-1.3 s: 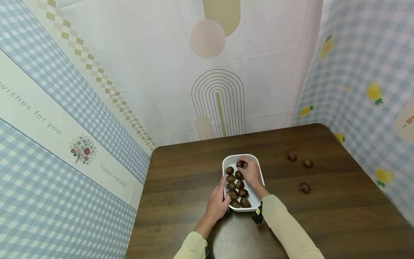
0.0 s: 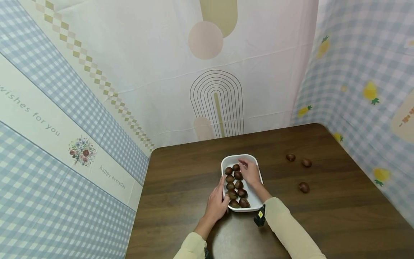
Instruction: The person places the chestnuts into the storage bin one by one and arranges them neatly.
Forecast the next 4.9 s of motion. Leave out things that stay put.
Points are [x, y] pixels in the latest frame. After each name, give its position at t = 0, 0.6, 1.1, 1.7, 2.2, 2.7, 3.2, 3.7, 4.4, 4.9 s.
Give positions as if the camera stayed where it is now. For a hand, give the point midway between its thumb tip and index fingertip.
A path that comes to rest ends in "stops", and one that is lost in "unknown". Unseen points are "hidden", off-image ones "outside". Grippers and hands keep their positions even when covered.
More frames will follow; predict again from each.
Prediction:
brown chestnut: [290, 157] [290, 157] [290, 157] [290, 157] [288, 159] [282, 162] [273, 162] [262, 160] [252, 174] [251, 185]
right hand: [241, 161] [259, 146] [281, 147] [291, 155] [288, 157] [283, 161] [274, 162] [262, 161] [254, 175] [252, 186]

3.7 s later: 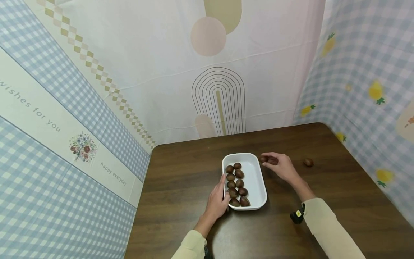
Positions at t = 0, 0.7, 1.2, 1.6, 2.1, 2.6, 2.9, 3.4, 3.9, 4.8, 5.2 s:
brown chestnut: [264, 159] [254, 173] [252, 184] [251, 191] [252, 196] [254, 203] stops
brown chestnut: [304, 187] [304, 187] [304, 187] [304, 187] [304, 187] [304, 187] [304, 187] [304, 187] [304, 187] [301, 189] [291, 193]
right hand: [264, 160] [255, 174] [253, 185] [253, 191] [251, 196] [250, 198] [253, 186] [284, 168] [302, 179] [301, 189] [291, 192]

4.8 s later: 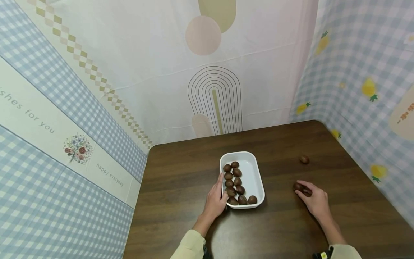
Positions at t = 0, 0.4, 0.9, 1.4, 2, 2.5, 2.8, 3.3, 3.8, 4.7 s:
brown chestnut: [298, 186] [288, 190] [271, 174] [252, 174] [251, 180] [248, 186] [248, 189] stops
right hand: [298, 187] [288, 190] [271, 174] [252, 174] [251, 180] [247, 186] [247, 189] [247, 186] [251, 178] [252, 184]

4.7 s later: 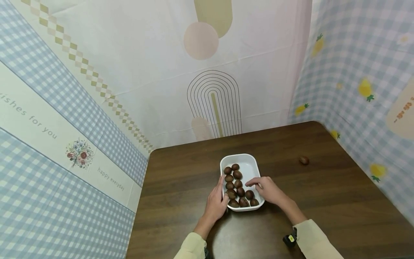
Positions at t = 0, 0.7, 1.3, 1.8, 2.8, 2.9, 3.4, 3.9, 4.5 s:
brown chestnut: [303, 160] [303, 160] [304, 159] [301, 159] [285, 161] [282, 158] [263, 155] [251, 168] [247, 179]
right hand: [252, 185] [287, 158] [307, 156] [301, 158] [285, 160] [281, 158] [262, 155] [251, 167] [248, 179]

